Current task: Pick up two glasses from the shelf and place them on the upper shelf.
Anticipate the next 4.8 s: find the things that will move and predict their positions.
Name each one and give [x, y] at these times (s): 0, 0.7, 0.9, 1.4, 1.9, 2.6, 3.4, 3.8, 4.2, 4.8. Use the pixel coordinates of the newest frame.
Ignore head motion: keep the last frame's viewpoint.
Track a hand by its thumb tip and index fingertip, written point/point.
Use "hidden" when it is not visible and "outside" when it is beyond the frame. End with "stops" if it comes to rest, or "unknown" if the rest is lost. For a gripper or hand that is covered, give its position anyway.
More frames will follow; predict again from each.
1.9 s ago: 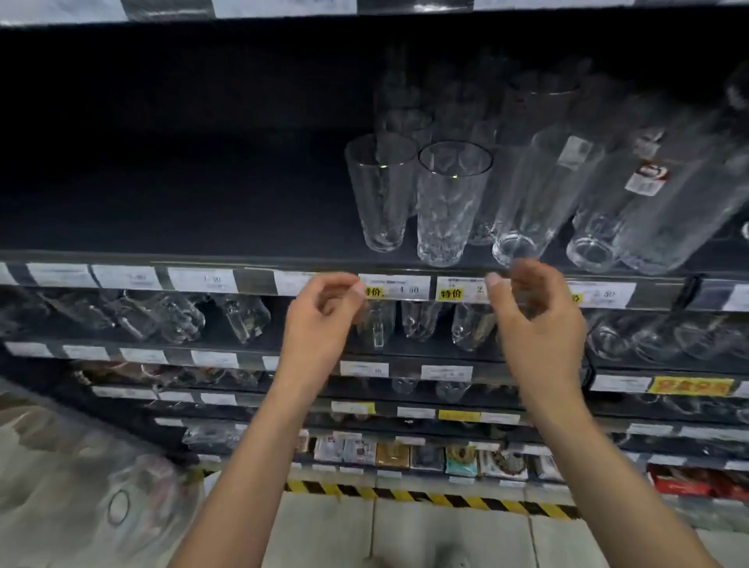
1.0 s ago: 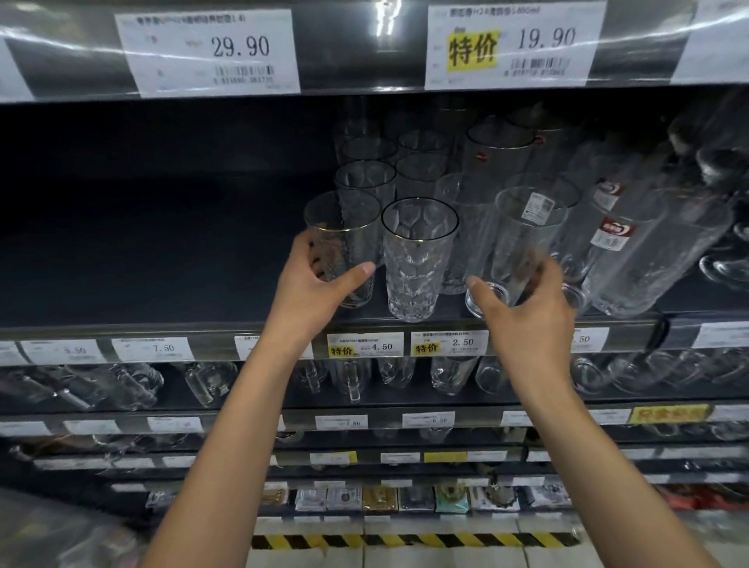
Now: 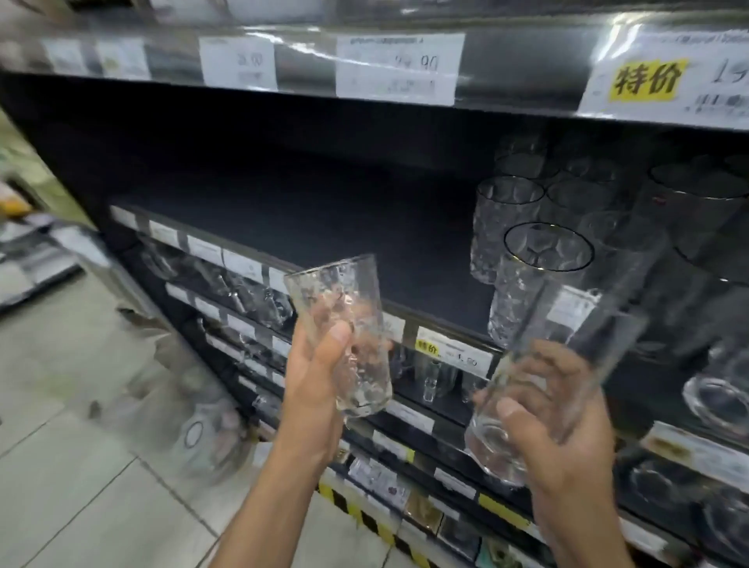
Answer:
gold-rimmed dimpled glass: [344, 335] outside outside outside outside [131, 156] [189, 152] [210, 141] [241, 129] [257, 121]
tall clear glass with white sticker: [552, 381] [152, 412] [65, 402] outside [62, 212] [149, 158] [202, 157] [238, 146] [258, 131] [279, 122]
left hand: [351, 332]/[337, 304] outside/[68, 450] outside outside outside/[46, 223] [142, 154]/[161, 151] [201, 171]/[204, 148] [224, 164]/[219, 145] [250, 151]/[248, 134] [265, 145]/[264, 138]
right hand: [485, 406]/[512, 350] [153, 413]/[151, 402] [71, 405]/[75, 396] outside/[34, 311] [69, 211]/[108, 221] [161, 165]/[186, 153] [209, 180]/[231, 154] [241, 169]/[266, 153] [261, 155]/[284, 138] [280, 144]/[303, 133]

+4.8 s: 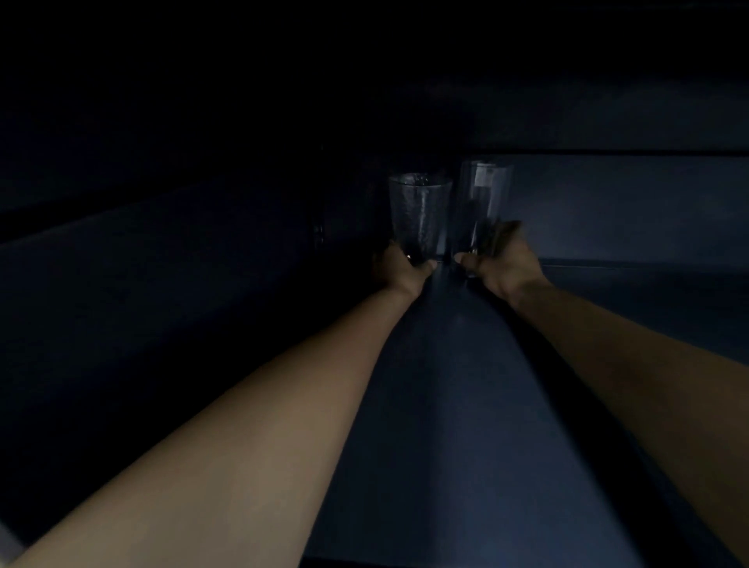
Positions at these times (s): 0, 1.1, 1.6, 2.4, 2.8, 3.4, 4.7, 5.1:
left hand: [434, 260]/[403, 247] [434, 255]/[407, 244] [434, 257]/[410, 251] [459, 315]/[459, 333] [713, 521]/[713, 500] unknown
right hand: [455, 254]/[491, 232] [459, 257]/[480, 241] [460, 256]/[482, 242] [549, 325]/[543, 323] outside unknown

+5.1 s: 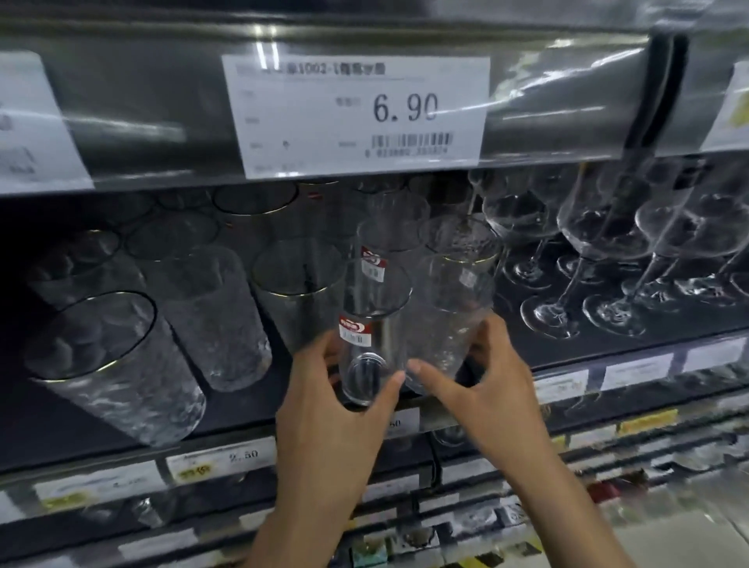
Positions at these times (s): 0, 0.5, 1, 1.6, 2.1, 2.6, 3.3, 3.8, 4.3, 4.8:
tall clear glass with red label: [371, 331] [364, 341] [333, 417] hidden hidden hidden hidden hidden outside outside
bark-textured glass: [446, 324] [452, 321] [516, 346] outside hidden hidden hidden hidden outside outside
left hand: [409, 377]/[346, 322] [414, 373]/[351, 341] [424, 431]/[351, 409] outside unknown
right hand: [412, 369]/[458, 303] [425, 374]/[455, 306] [489, 416]/[501, 320] outside unknown

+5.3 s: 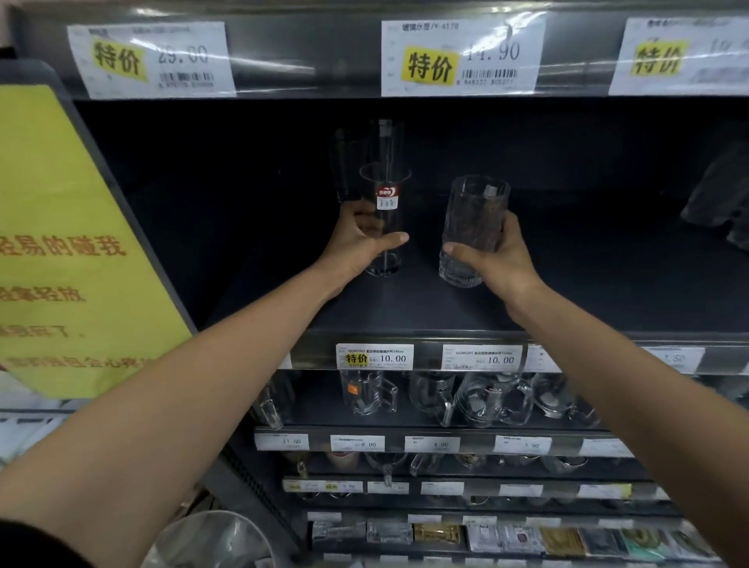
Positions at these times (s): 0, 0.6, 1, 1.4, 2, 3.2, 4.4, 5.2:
tall clear glass with red label: [385, 219] [389, 192] [388, 184] [384, 176] [385, 176] [386, 175] hidden hidden
bark-textured glass: [473, 231] [457, 194] [441, 179] [433, 171] [425, 166] stops
left hand: [404, 235]/[373, 208] [400, 214]/[376, 203] [398, 204]/[374, 194] [393, 197]/[374, 187] [393, 196]/[373, 191] [382, 210]/[374, 202] outside outside
right hand: [445, 246]/[482, 211] [430, 231]/[464, 199] [420, 212]/[455, 190] [415, 201]/[446, 183] [419, 197]/[438, 180] [432, 203]/[449, 191] outside outside

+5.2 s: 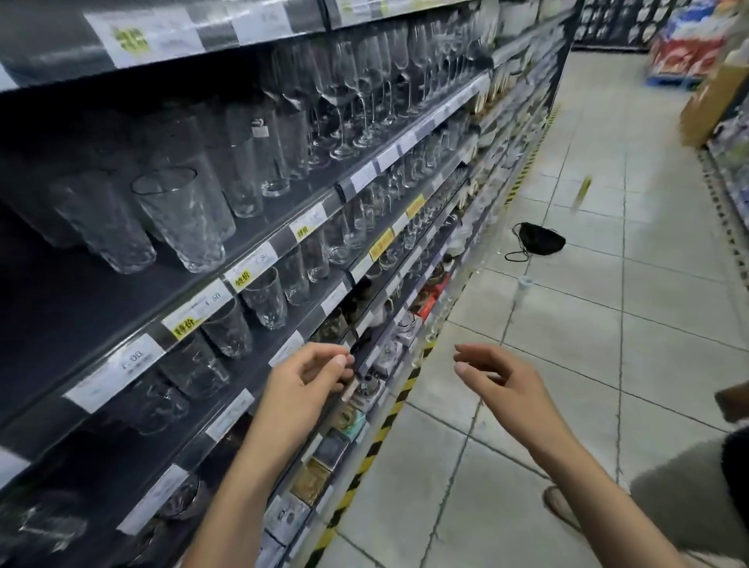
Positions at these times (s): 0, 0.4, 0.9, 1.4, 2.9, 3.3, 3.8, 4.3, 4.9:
gold-rimmed dimpled glass: [235, 176] [235, 176] [235, 176] [234, 175] [330, 209] [336, 285] [195, 402] outside outside
gold-rimmed dimpled glass: [293, 143] [293, 143] [293, 143] [289, 137] [330, 168] [318, 221] [198, 283] outside outside
left hand: [340, 355]/[352, 352] [340, 234]/[344, 229] [294, 171]/[292, 174] [265, 177]/[242, 187] [337, 199]/[303, 197] [335, 255]/[289, 301] [191, 356]/[107, 445] outside outside
right hand: [455, 360]/[451, 346] [414, 239]/[410, 229] [336, 156]/[335, 147] [297, 159]/[294, 148] [332, 167]/[291, 176] [322, 218]/[268, 238] [188, 283]/[127, 313] outside outside

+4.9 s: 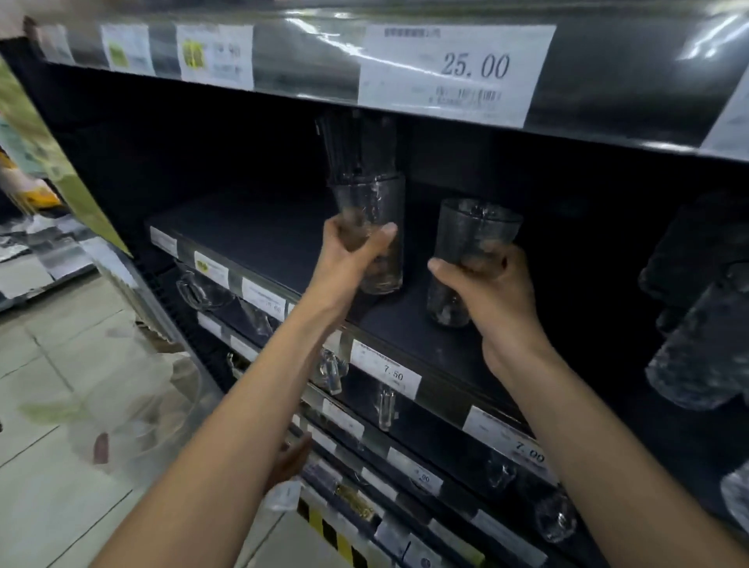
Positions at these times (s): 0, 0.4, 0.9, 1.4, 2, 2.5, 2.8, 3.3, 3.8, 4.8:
gold-rimmed dimpled glass: [372, 233] [373, 214] [390, 186] [401, 168] [403, 163] [402, 161] stops
gold-rimmed dimpled glass: [468, 261] [452, 234] [455, 201] [455, 178] [460, 170] [460, 167] [458, 166] [456, 166] [455, 166] [395, 167]
left hand: [396, 231]/[364, 221] [399, 230]/[365, 205] [411, 198]/[388, 178] [416, 181]/[393, 172] [413, 176]/[396, 175] [411, 172]/[401, 188] [410, 171]/[401, 185] [410, 173]/[401, 186] [394, 190]/[395, 189] [372, 259]/[383, 257]
right hand: [430, 263]/[467, 244] [415, 242]/[458, 223] [425, 223]/[464, 198] [432, 202]/[465, 190] [440, 193]/[468, 193] [445, 192]/[461, 198] [444, 190]/[462, 195] [443, 188]/[462, 189] [443, 195]/[458, 202] [451, 306]/[451, 293]

